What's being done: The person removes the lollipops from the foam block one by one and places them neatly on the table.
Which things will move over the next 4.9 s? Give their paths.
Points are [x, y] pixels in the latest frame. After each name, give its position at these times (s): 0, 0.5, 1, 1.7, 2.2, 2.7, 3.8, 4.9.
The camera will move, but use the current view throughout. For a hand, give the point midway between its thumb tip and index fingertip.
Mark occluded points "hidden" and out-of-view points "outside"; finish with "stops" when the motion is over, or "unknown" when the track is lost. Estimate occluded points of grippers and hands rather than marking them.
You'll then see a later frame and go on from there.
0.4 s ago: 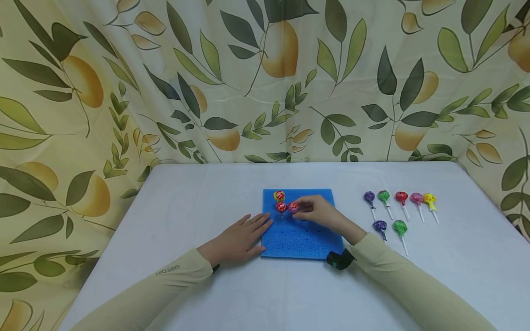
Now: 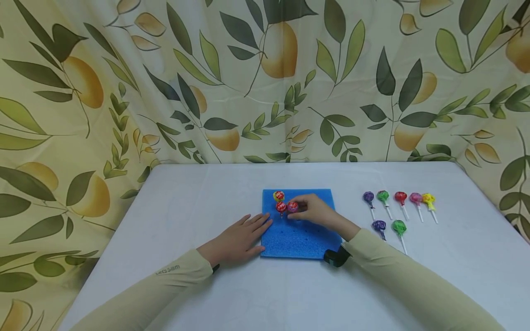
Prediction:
pink lollipop: [292, 207] [292, 207] [292, 206] [294, 207] [296, 208] [298, 205] [321, 194] [379, 195]
right hand: [295, 213] [291, 212] [290, 213] [293, 212] [301, 213] [303, 211] [329, 202] [385, 204]

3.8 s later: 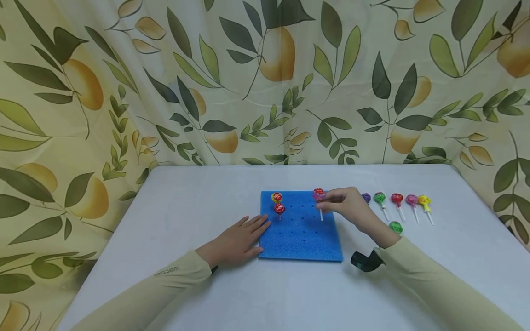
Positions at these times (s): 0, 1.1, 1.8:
pink lollipop: [319, 195] [376, 197] [408, 202]
right hand: [326, 203] [381, 206] [414, 212]

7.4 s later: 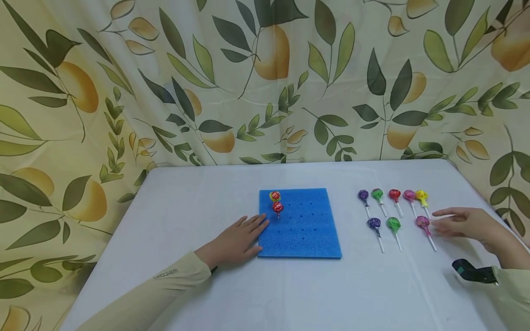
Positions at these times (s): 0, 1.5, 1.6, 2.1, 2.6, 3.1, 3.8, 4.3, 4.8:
right hand: [441, 218] [320, 200] [317, 199] [304, 198] [293, 204] [288, 210] stops

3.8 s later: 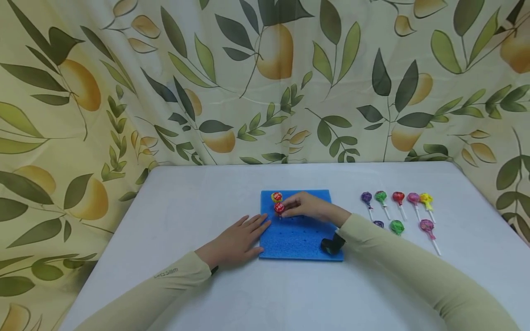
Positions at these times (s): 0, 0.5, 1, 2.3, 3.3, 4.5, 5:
red lollipop: [279, 209] [280, 208] [280, 207] [287, 208] [348, 198] [419, 218] [416, 226]
right hand: [289, 212] [289, 212] [289, 211] [300, 215] [358, 208] [425, 229] [428, 236]

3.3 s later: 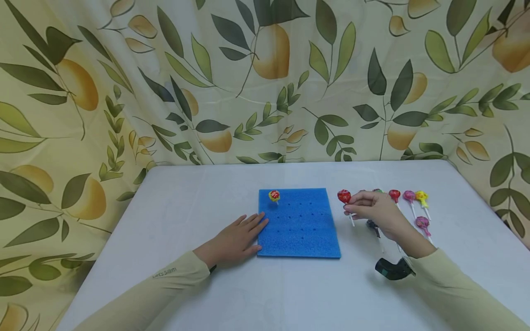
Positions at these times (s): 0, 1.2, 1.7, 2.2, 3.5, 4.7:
red lollipop: [344, 196] [414, 216] [411, 223] [407, 224] stops
right hand: [354, 206] [420, 226] [423, 233] [420, 233] [413, 214] [308, 194]

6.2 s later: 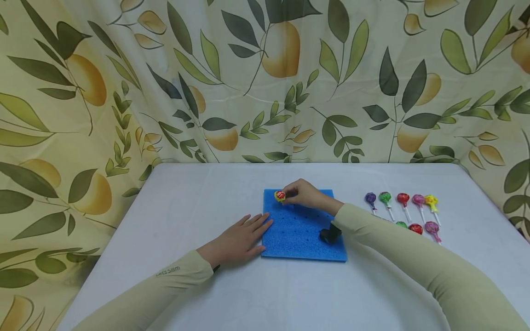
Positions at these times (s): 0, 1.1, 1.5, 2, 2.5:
yellow lollipop: [280, 195] [286, 174] [300, 169] [316, 167] [337, 170]
right hand: [290, 202] [296, 183] [310, 178] [326, 177] [347, 180]

